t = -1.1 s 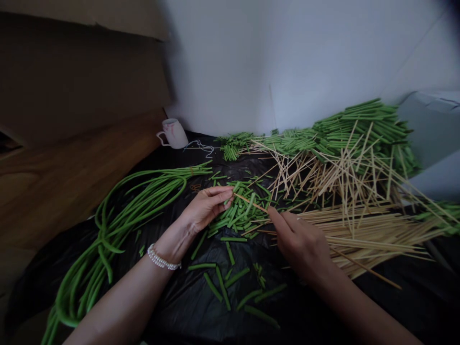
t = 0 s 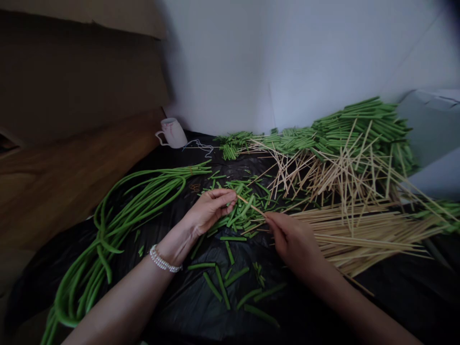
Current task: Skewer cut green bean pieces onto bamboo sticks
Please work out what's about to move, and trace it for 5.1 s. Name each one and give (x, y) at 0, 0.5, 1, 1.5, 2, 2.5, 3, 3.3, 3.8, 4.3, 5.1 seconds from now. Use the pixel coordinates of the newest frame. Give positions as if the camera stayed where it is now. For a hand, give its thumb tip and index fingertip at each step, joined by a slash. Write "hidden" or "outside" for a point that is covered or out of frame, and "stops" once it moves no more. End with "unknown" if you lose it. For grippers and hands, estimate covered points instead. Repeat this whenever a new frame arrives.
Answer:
bamboo skewer: (262, 214) (262, 215) (260, 215) (260, 215) (274, 199) (266, 204) (262, 206) (259, 209) (259, 208) (259, 208) (260, 212)
cut green bean piece: (247, 206) (247, 206) (246, 206) (246, 207) (265, 187) (257, 196) (250, 199) (248, 202) stops
cut green bean piece: (236, 196) (238, 197) (242, 201) (244, 204) (262, 185) (254, 194) (247, 197) (245, 199) stops
cut green bean piece: hidden hidden hidden hidden hidden hidden (226, 190) (230, 192) (232, 193) (231, 192) (233, 195)
left hand: (237, 196)/(236, 195) (240, 199)/(238, 197) (243, 202)/(242, 202) (246, 205)/(246, 207) (228, 186)/(229, 186) (227, 201)/(227, 199) (228, 187)/(226, 185) (231, 193)/(233, 185) (233, 194)/(234, 188) (231, 192)/(233, 188) (235, 195)/(235, 190)
right hand: (272, 222)/(260, 220) (271, 222)/(261, 226) (269, 222)/(260, 224) (267, 221)/(260, 227) (281, 207)/(273, 208) (275, 212)/(267, 214) (273, 217)/(262, 209) (273, 221)/(261, 209) (274, 221)/(261, 209) (274, 221)/(261, 209) (273, 223)/(260, 214)

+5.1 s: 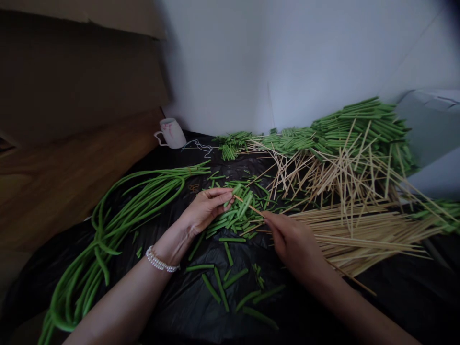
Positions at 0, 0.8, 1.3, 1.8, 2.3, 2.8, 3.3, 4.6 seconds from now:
bamboo skewer: (259, 213) (260, 213) (259, 214) (258, 214) (265, 203) (263, 207) (261, 211) (260, 212)
cut green bean piece: (247, 204) (247, 204) (246, 204) (246, 203) (254, 195) (251, 197) (248, 202) (247, 205)
cut green bean piece: (244, 202) (244, 202) (243, 202) (243, 200) (251, 193) (248, 196) (245, 201) (244, 202)
cut green bean piece: (232, 196) (235, 197) (238, 198) (240, 198) (247, 192) (246, 194) (242, 199) (241, 200)
left hand: (234, 196)/(234, 191) (236, 197)/(235, 195) (238, 199)/(236, 199) (238, 198)/(237, 199) (229, 202)/(228, 204) (232, 198)/(231, 196) (230, 191)/(235, 191) (233, 194)/(236, 195)
right hand: (272, 224)/(259, 215) (273, 225)/(261, 215) (269, 224)/(258, 221) (269, 221)/(259, 218) (274, 214)/(265, 213) (273, 217)/(263, 214) (269, 221)/(259, 216) (272, 225)/(260, 217)

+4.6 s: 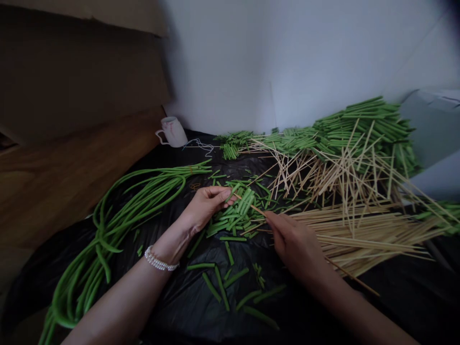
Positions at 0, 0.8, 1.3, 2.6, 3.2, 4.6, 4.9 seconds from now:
left hand: (235, 193)/(237, 194) (235, 197)/(235, 197) (237, 199)/(236, 199) (240, 202)/(239, 204) (246, 207)/(243, 204) (242, 203)/(239, 203) (245, 203)/(241, 205)
right hand: (273, 224)/(261, 216) (269, 223)/(258, 223) (269, 224)/(259, 226) (269, 225)/(260, 232) (264, 223)/(254, 221) (267, 226)/(255, 225) (266, 225)/(254, 226)

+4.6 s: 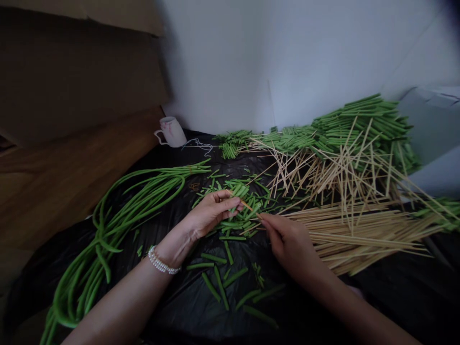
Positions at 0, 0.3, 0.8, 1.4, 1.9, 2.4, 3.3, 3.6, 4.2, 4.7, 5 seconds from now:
bamboo skewer: (256, 214) (255, 214) (256, 214) (255, 214) (255, 215) (264, 203) (260, 210) stops
cut green bean piece: (241, 197) (240, 197) (251, 210) (251, 210) (251, 211) (261, 201) (255, 207) stops
cut green bean piece: (238, 195) (238, 195) (247, 206) (247, 207) (247, 207) (257, 197) (251, 204) stops
cut green bean piece: (235, 193) (235, 193) (237, 194) (243, 203) (243, 204) (253, 193) (248, 200) stops
cut green bean piece: hidden hidden (233, 193) (239, 196) (240, 201) (250, 190) (244, 197) stops
left hand: (241, 202)/(238, 202) (243, 202)/(240, 204) (244, 204)/(242, 202) (244, 204)/(240, 204) (241, 199)/(241, 199) (228, 197)/(227, 196) (233, 193)/(234, 184) (229, 189)/(232, 188) (229, 190)/(230, 187) (230, 190)/(230, 187) (232, 192)/(232, 190)
right hand: (266, 224)/(254, 224) (265, 224)/(253, 225) (264, 222)/(252, 225) (263, 223)/(251, 223) (264, 222)/(253, 223) (274, 212)/(265, 210) (269, 218)/(258, 217) (268, 219)/(257, 219) (268, 219)/(257, 218) (268, 221)/(257, 221) (271, 224)/(258, 216)

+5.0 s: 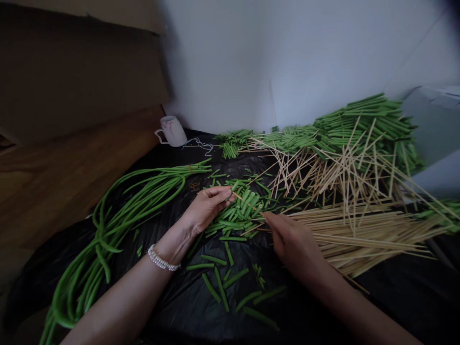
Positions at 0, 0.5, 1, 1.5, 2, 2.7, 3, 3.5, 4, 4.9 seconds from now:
cut green bean piece: (249, 203) (248, 204) (248, 204) (246, 205) (248, 204) (247, 204) (254, 196) (252, 198) (247, 204) (249, 205)
cut green bean piece: (245, 200) (244, 201) (244, 201) (243, 202) (244, 201) (243, 201) (251, 192) (248, 195) (244, 201) (245, 202)
cut green bean piece: (233, 192) (233, 193) (234, 194) (235, 195) (237, 195) (240, 197) (248, 189) (246, 193) (240, 199) (242, 199)
left hand: (233, 193)/(233, 190) (233, 193)/(233, 190) (235, 195)/(234, 192) (235, 196)/(234, 194) (237, 197)/(236, 194) (240, 201)/(238, 200) (222, 183)/(223, 184) (223, 198)/(223, 197) (228, 189)/(233, 188) (232, 194)/(235, 196)

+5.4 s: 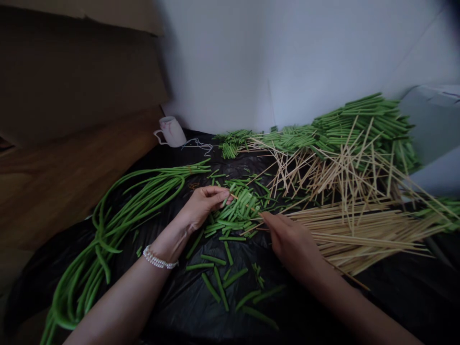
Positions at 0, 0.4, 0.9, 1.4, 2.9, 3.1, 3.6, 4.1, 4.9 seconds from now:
cut green bean piece: (255, 211) (254, 214) (256, 213) (255, 213) (261, 203) (261, 204) (257, 208) stops
cut green bean piece: (251, 207) (249, 209) (251, 209) (251, 209) (257, 200) (256, 200) (252, 204) stops
cut green bean piece: (247, 204) (246, 206) (248, 206) (247, 206) (253, 196) (253, 196) (249, 201) stops
cut green bean piece: (244, 201) (242, 203) (244, 203) (244, 203) (251, 193) (250, 194) (245, 198) stops
cut green bean piece: (240, 198) (239, 200) (241, 200) (240, 200) (248, 190) (247, 191) (242, 195) stops
cut green bean piece: (229, 196) (230, 197) (231, 198) (233, 199) (245, 188) (244, 189) (239, 193) stops
right hand: (273, 226)/(259, 217) (268, 225)/(257, 224) (270, 226)/(257, 221) (269, 226)/(257, 224) (273, 215)/(262, 212) (272, 215)/(261, 213) (269, 218)/(258, 217) (268, 220)/(257, 217) (270, 223)/(258, 218)

